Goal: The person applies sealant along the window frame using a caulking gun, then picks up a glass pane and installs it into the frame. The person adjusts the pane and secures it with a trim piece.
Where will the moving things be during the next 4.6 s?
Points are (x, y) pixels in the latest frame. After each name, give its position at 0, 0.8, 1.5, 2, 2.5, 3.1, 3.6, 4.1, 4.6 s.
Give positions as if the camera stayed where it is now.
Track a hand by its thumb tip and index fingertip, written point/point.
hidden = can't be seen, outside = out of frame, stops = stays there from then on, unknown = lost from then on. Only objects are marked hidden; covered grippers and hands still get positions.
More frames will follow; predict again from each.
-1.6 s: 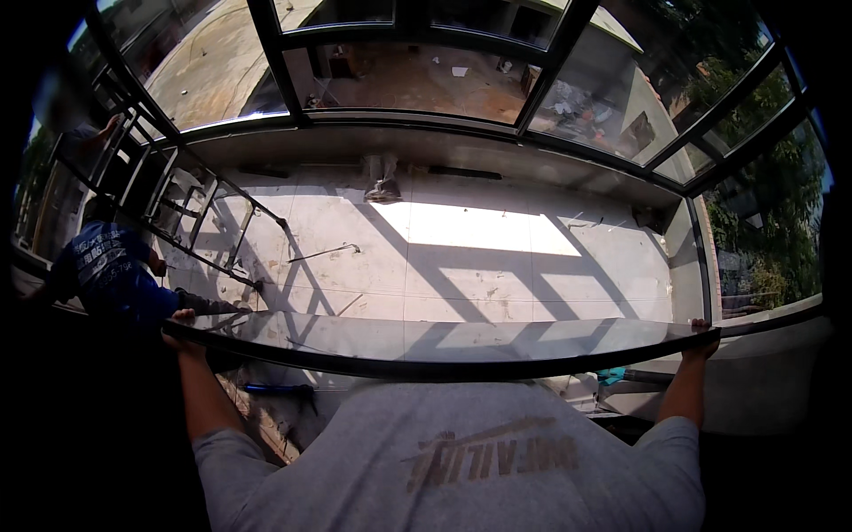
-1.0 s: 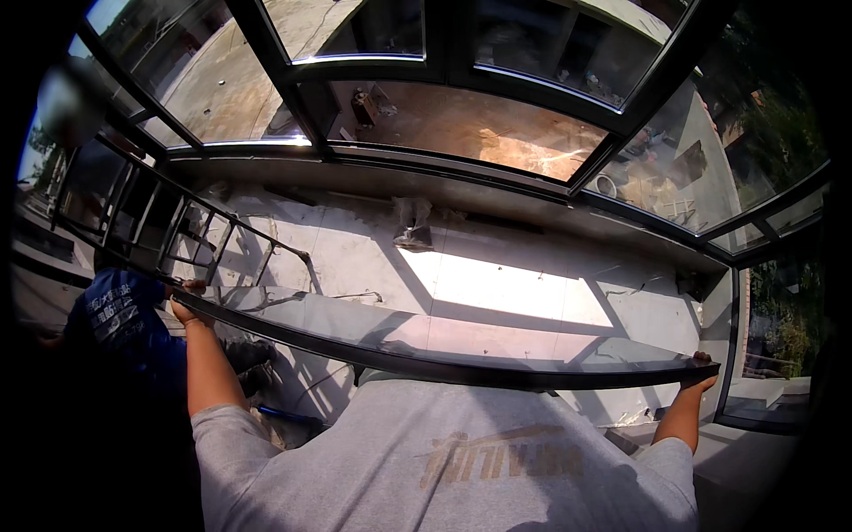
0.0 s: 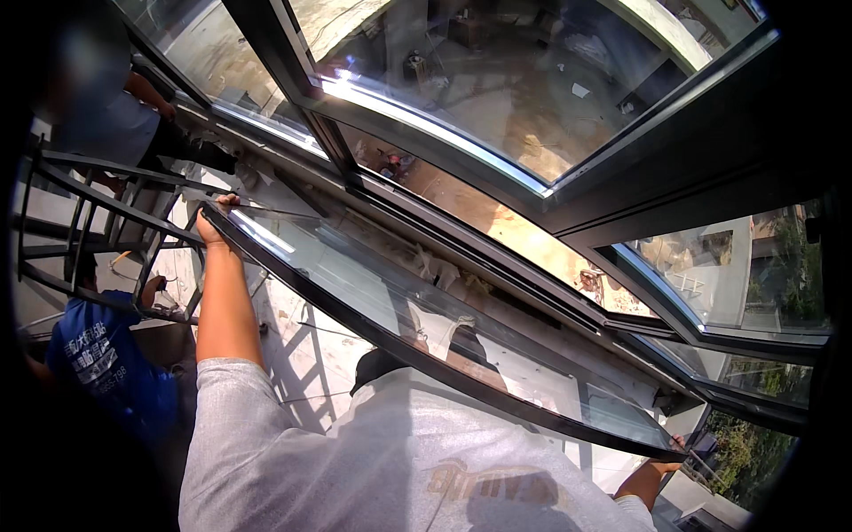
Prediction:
dark-edged glass pane: (429, 332) (443, 248) (446, 236) (447, 234) (448, 241) (484, 253) (546, 291) stops
left hand: (210, 200)/(218, 200) (253, 148)/(265, 147) (262, 143)/(275, 141) (265, 142)/(275, 141) (259, 144)/(273, 142) (256, 147)/(270, 144) (291, 137)/(296, 130) (319, 128)/(320, 118) (323, 126)/(322, 113)
right hand: (685, 445)/(681, 439) (677, 387)/(675, 380) (669, 382)/(667, 376) (668, 380)/(665, 376) (663, 383)/(662, 376) (665, 381)/(661, 377) (659, 380)/(655, 370) (659, 377)/(655, 368) (659, 368)/(658, 359)

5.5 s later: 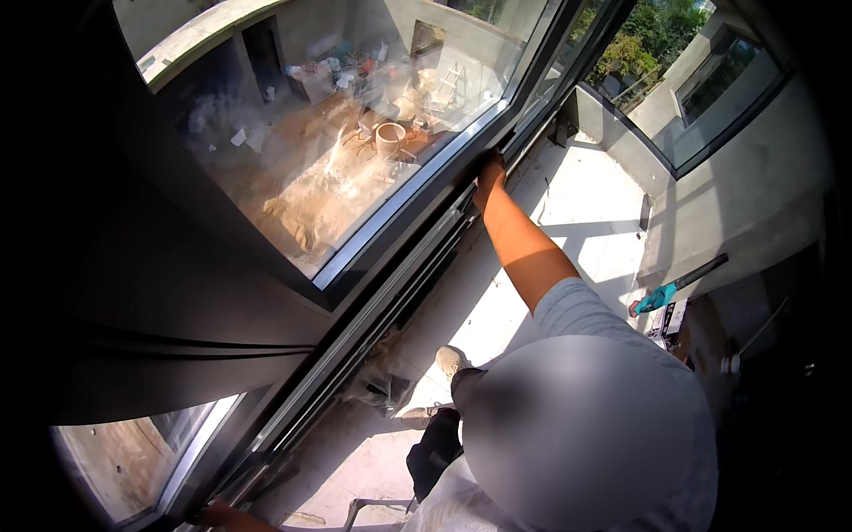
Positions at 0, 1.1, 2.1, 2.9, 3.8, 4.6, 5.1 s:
dark-edged glass pane: (386, 306) (352, 299) (348, 244) (348, 233) (357, 240) stops
left hand: (190, 464)/(174, 462) (166, 497)/(146, 495) unknown
right hand: (498, 150)/(488, 149) (491, 127)/(505, 124) (462, 163)/(483, 148) (483, 139)/(482, 132) (484, 132)/(482, 132) (483, 247)/(484, 245) (440, 216)/(441, 219)

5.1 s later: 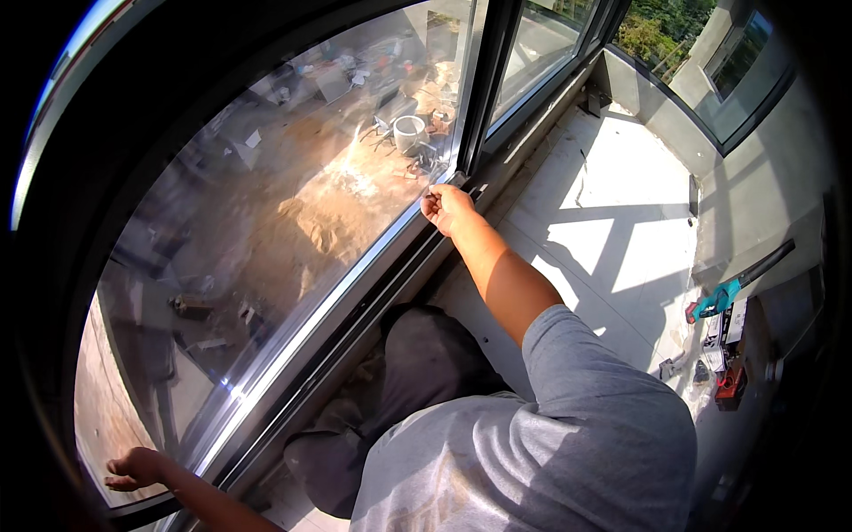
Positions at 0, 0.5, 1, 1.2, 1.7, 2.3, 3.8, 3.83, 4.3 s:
dark-edged glass pane: (280, 219) (276, 222) (278, 223) (287, 216) (269, 237) (241, 276) (174, 392) (263, 230) (263, 230)
long black trim strip: (357, 317) (357, 317) (357, 317) (357, 317) (357, 317) (344, 367) (291, 409) (291, 411) (161, 379)
left hand: (111, 464)/(102, 462) (110, 464)/(105, 471) (111, 463)/(103, 460) (110, 451)/(102, 453) (109, 451)/(99, 458) (117, 455)/(104, 475) (146, 456)/(122, 465) (152, 462)/(129, 469) (133, 497)/(129, 480)
right hand: (432, 186)/(432, 190) (427, 192)/(429, 192) (505, 176)/(502, 169) (529, 239)/(529, 239) (408, 254)/(417, 261) (422, 272)/(404, 269) (374, 283)/(366, 282) (375, 276)/(366, 277) (329, 177)/(300, 194)

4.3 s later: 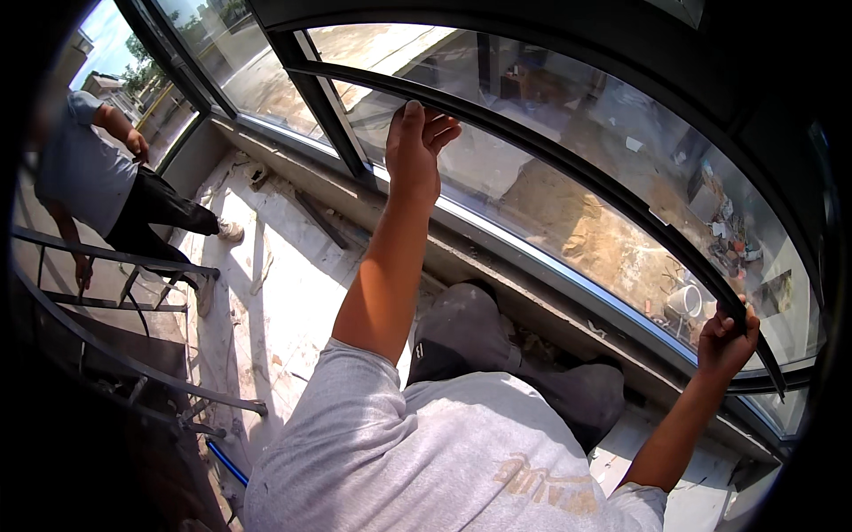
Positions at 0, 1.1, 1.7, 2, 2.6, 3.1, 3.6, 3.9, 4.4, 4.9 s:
long black trim strip: (586, 173) (661, 124) (759, 209) (759, 207) (781, 231) (794, 256) stops
left hand: (409, 106)/(429, 103) (428, 45)/(417, 52) (655, 99)/(657, 84) (659, 100)/(661, 81) (773, 206)/(775, 193) (777, 210)/(782, 204) (781, 223)/(797, 198) unknown
right hand: (751, 313)/(741, 295) (808, 288)/(787, 263) (804, 270)/(778, 260) stops

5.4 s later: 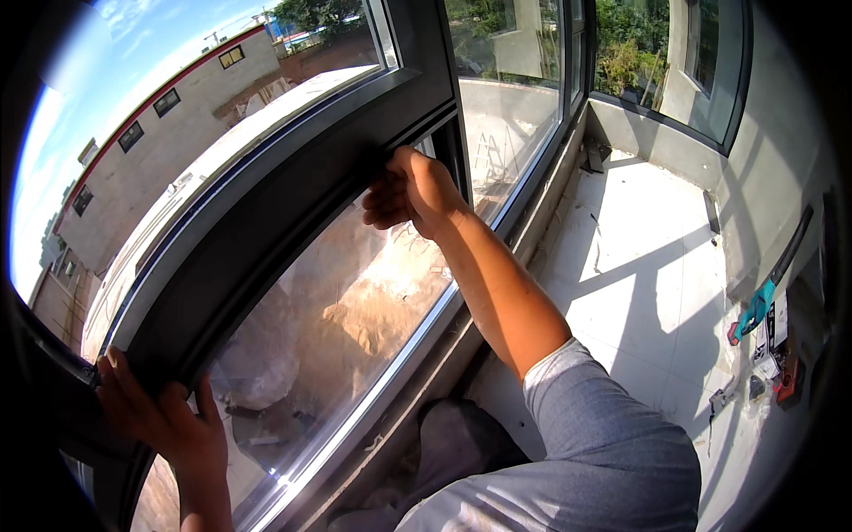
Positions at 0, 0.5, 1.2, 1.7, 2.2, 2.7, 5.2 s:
long black trim strip: (286, 250) (287, 251) (293, 238) (288, 253) (267, 277) (224, 331) (123, 516)
left hand: (190, 371)/(168, 383) (190, 375)/(167, 385) (182, 372)/(158, 381) (185, 380)/(152, 392) (202, 367)/(123, 334) (208, 363)/(134, 330) unknown
right hand: (394, 156)/(376, 185) (393, 161)/(374, 183) (483, 173)/(495, 120) (425, 159)/(416, 94) (346, 151)/(345, 109) (257, 241)/(245, 188) (263, 201)/(269, 170)

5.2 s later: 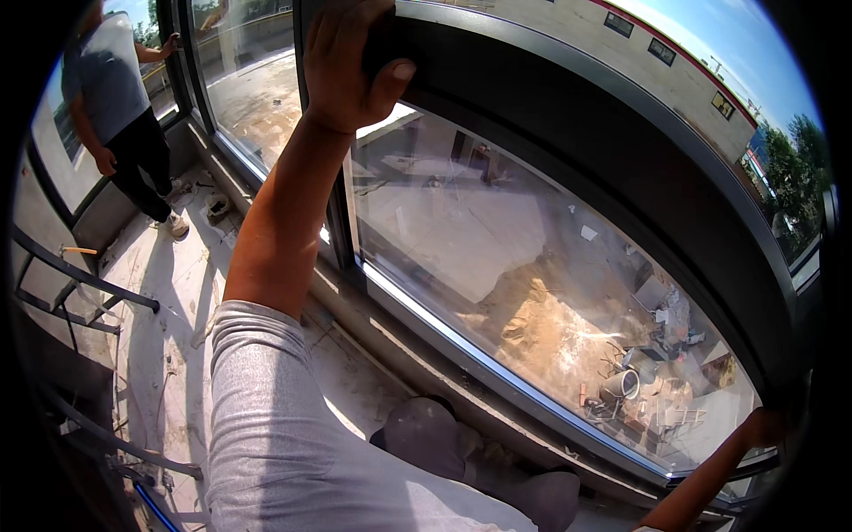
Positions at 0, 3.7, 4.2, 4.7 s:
short black trim strip: hidden (626, 529) (724, 495) (690, 504)
right hand: (788, 397)/(797, 396) outside (724, 488)/(723, 495) (708, 503)/(713, 489)

